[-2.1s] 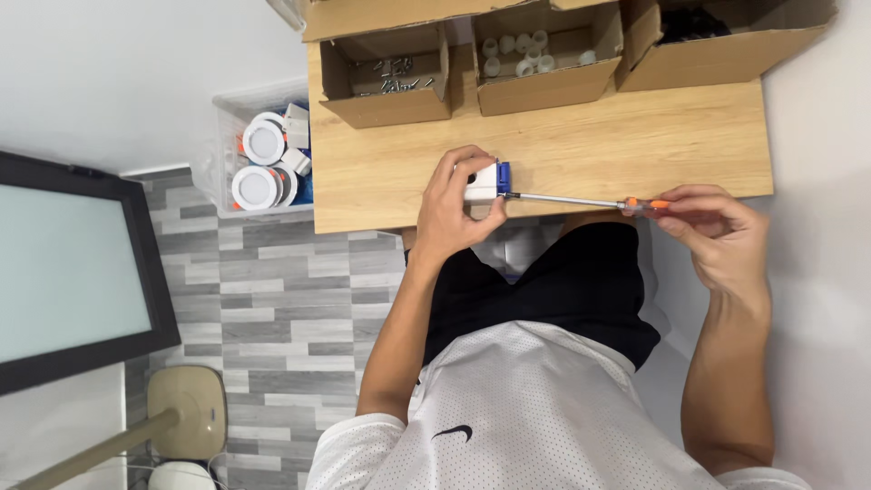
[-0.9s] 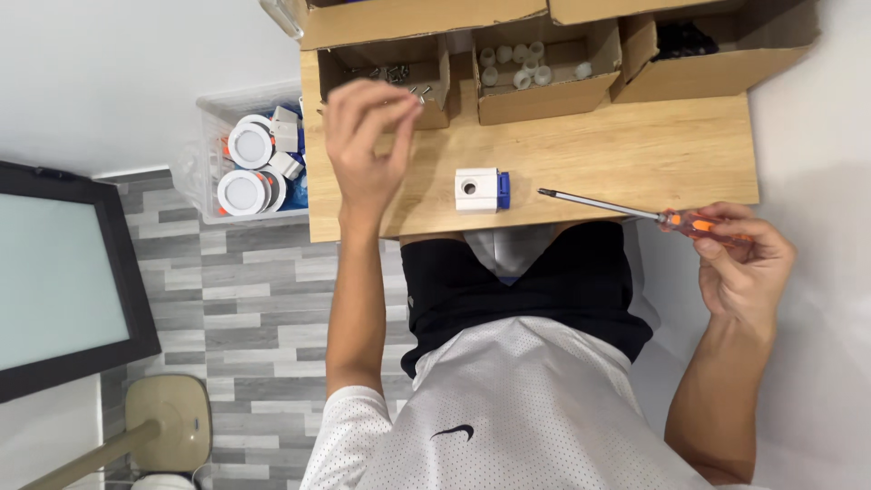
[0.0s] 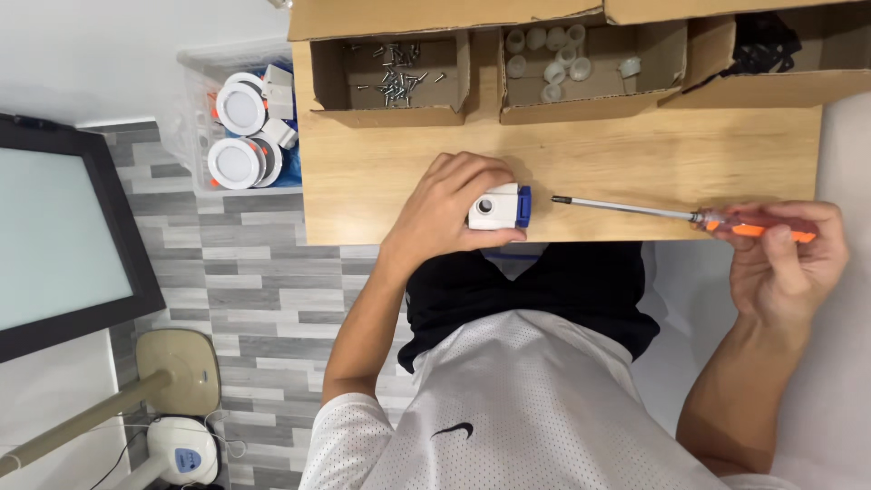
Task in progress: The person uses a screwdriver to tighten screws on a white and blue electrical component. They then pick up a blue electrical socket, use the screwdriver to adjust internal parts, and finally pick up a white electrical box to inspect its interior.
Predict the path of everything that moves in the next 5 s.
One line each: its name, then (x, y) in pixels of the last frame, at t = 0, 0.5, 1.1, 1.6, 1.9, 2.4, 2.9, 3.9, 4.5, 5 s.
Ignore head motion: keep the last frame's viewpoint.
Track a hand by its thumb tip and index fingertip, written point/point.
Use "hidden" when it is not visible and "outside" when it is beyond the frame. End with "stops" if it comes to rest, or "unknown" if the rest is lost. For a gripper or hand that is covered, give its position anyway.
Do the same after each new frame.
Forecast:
orange-handled screwdriver: (694, 218) (688, 211) (672, 212) (662, 219) (662, 218) (659, 218) (659, 223) (657, 224) (661, 220) (665, 218)
white and blue electrical socket: (499, 207) (514, 180) stops
left hand: (525, 240)/(511, 183) (530, 197)/(526, 174) (536, 203)/(531, 177) (543, 210)/(536, 178) stops
right hand: (773, 222)/(773, 212) (770, 214)/(775, 204) (749, 215)/(752, 205) (719, 228)/(721, 211) (701, 242)/(723, 227) (706, 232)/(718, 218) (708, 232)/(715, 218) (725, 210)/(706, 216) (725, 220)/(714, 206) (705, 238)/(726, 220)

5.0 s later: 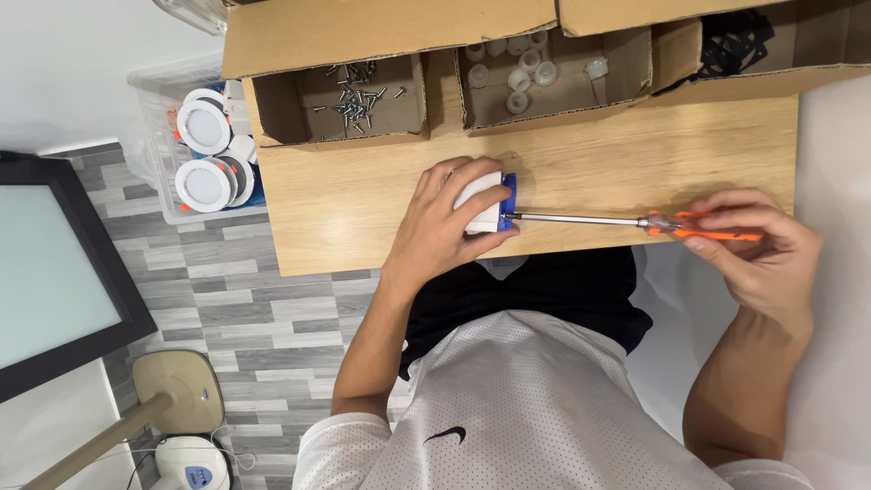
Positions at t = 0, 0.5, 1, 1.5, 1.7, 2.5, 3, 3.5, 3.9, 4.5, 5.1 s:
orange-handled screwdriver: (642, 222) (640, 228) (641, 226) (640, 228) (641, 229) (644, 226) (640, 230) (639, 236) (646, 234) (671, 233) (687, 216)
left hand: (519, 226)/(507, 192) (519, 231)/(506, 192) (517, 229)/(506, 193) (500, 222)/(507, 196) (495, 218)/(507, 196) (489, 214)/(505, 195) (489, 214)/(505, 195) (502, 226)/(506, 196) (505, 225)/(508, 195) (485, 214)/(480, 211) (476, 214)/(458, 190)
right hand: (684, 241)/(704, 222) (686, 237)/(697, 220) (702, 216)/(694, 215) (705, 217)/(689, 214) (692, 231)/(695, 217) (688, 240)/(708, 226) (687, 232)/(695, 223) (695, 232)/(688, 228) (684, 263)/(706, 260) (714, 259)/(741, 256) (724, 247)/(753, 229)

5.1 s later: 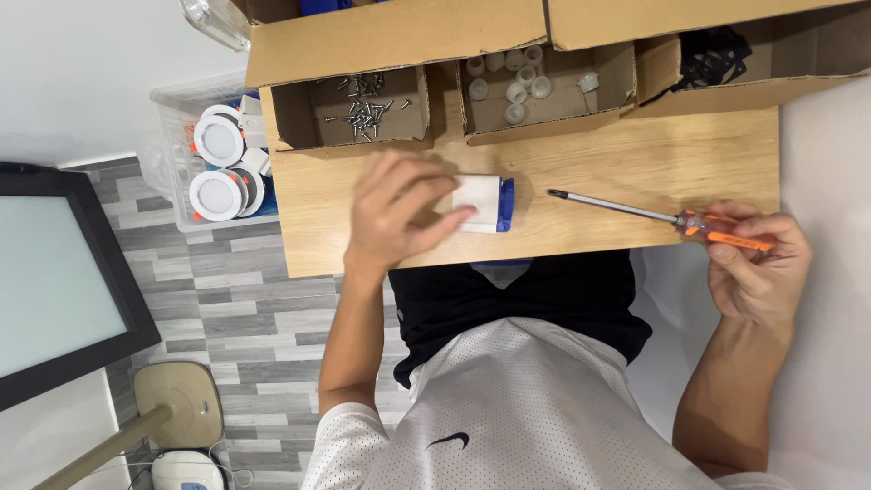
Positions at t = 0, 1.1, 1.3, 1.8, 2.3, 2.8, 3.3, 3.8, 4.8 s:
orange-handled screwdriver: (678, 220) (662, 224) (660, 231) (651, 234) (644, 238) stops
white and blue electrical socket: (483, 204) (493, 202) (493, 204) (493, 211) (499, 213) stops
left hand: (475, 212)/(458, 189) (519, 231)/(509, 205) (516, 231)/(511, 209) (515, 232)/(515, 208) (511, 231)/(527, 208) stops
right hand: (714, 249)/(741, 232) (736, 229)/(744, 219) (736, 236)/(746, 226) (724, 236)/(734, 228) (717, 223)/(703, 232) (701, 248)/(696, 228) (679, 259)/(696, 252) (689, 250)/(688, 235) (679, 261)/(697, 238)

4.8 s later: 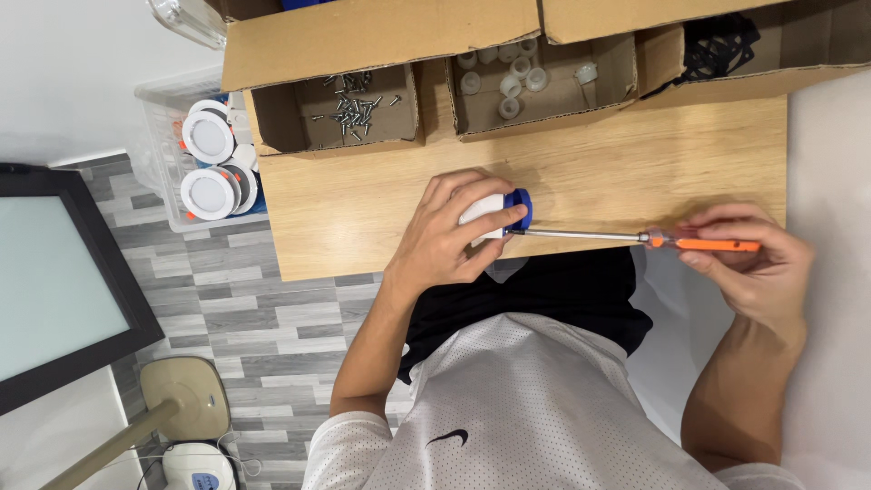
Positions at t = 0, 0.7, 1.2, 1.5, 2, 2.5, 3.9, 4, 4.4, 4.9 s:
orange-handled screwdriver: (642, 237) (643, 237) (642, 240) (645, 234) (644, 234) (641, 240) (659, 240) (661, 241) (677, 240) (684, 237)
left hand: (502, 229)/(522, 211) (503, 230)/(522, 210) (504, 231)/(523, 211) (505, 229)/(524, 211) (506, 228)/(523, 210) (508, 226)/(523, 211) (514, 226)/(518, 215) (520, 227)/(515, 222) (483, 222)/(471, 218) (379, 168)/(377, 188)
right hand: (681, 258)/(700, 234) (686, 249)/(702, 233) (695, 246)/(698, 223) (682, 255)/(706, 227) (691, 243)/(704, 225) (693, 229)/(696, 216) (711, 257)/(727, 243) (715, 258)/(730, 246) (732, 258)/(748, 247) (738, 261)/(752, 248)

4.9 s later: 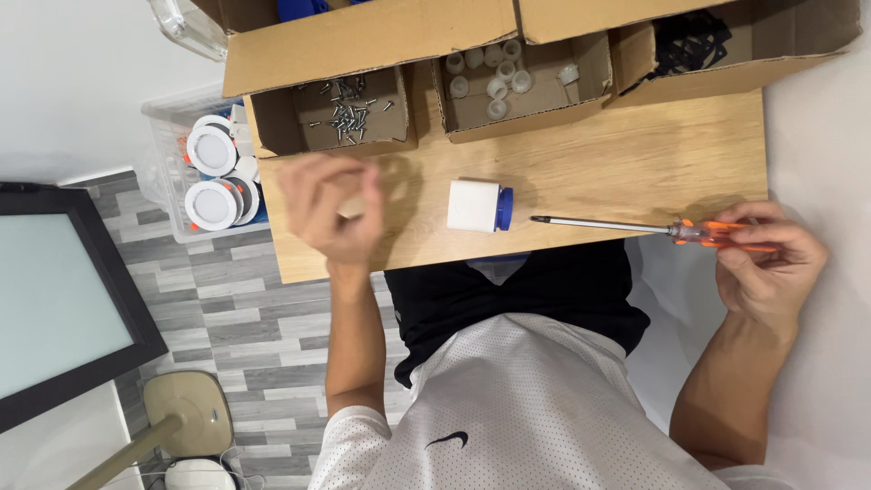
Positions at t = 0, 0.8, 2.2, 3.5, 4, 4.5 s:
orange-handled screwdriver: (672, 230) (666, 214) (634, 227) (630, 231) stops
left hand: (372, 164)/(371, 183) (505, 228)/(491, 187) (504, 225)/(505, 213) stops
right hand: (725, 250)/(738, 238) (748, 222)/(745, 214) (711, 216)/(699, 212) (680, 244)/(690, 230) (686, 226)/(679, 222) (691, 238)/(678, 214)

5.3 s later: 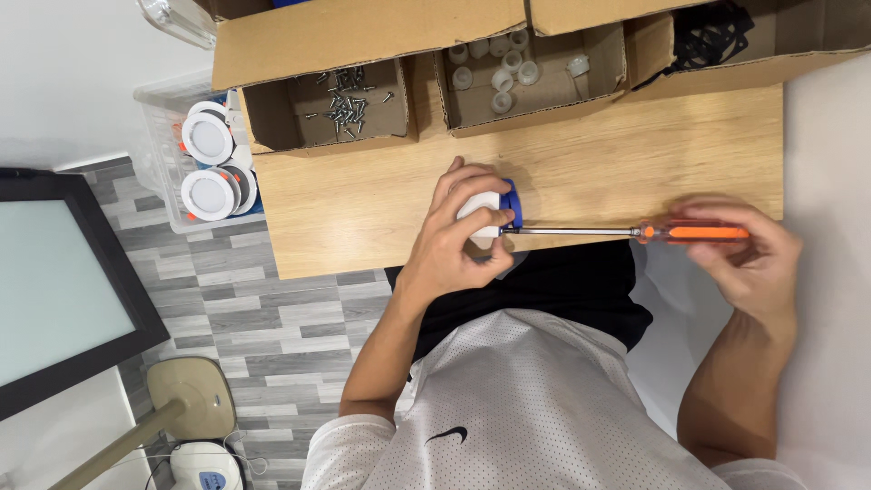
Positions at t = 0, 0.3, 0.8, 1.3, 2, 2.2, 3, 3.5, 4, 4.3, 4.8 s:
orange-handled screwdriver: (634, 231) (633, 235) (635, 239) (638, 230) (641, 231) (638, 232) (657, 232) (682, 245) (681, 243) (665, 205) (636, 180)
left hand: (502, 234)/(509, 223) (502, 233)/(509, 222) (501, 233)/(509, 221) (502, 234)/(510, 222) (504, 232)/(510, 222) (504, 232)/(510, 222) (515, 232)/(513, 225) (495, 238)/(497, 238) (345, 131)/(326, 150) (500, 241)/(489, 194) (529, 253)/(526, 190)
right hand: (691, 245)/(690, 214) (691, 231)/(692, 218) (704, 216)/(687, 214) (685, 244)/(704, 224) (696, 247)/(714, 232) (719, 213)/(693, 210) (711, 255)/(727, 243) (741, 277)/(763, 268) (730, 274)/(753, 274) (712, 228)/(733, 221) (669, 202)/(692, 184)

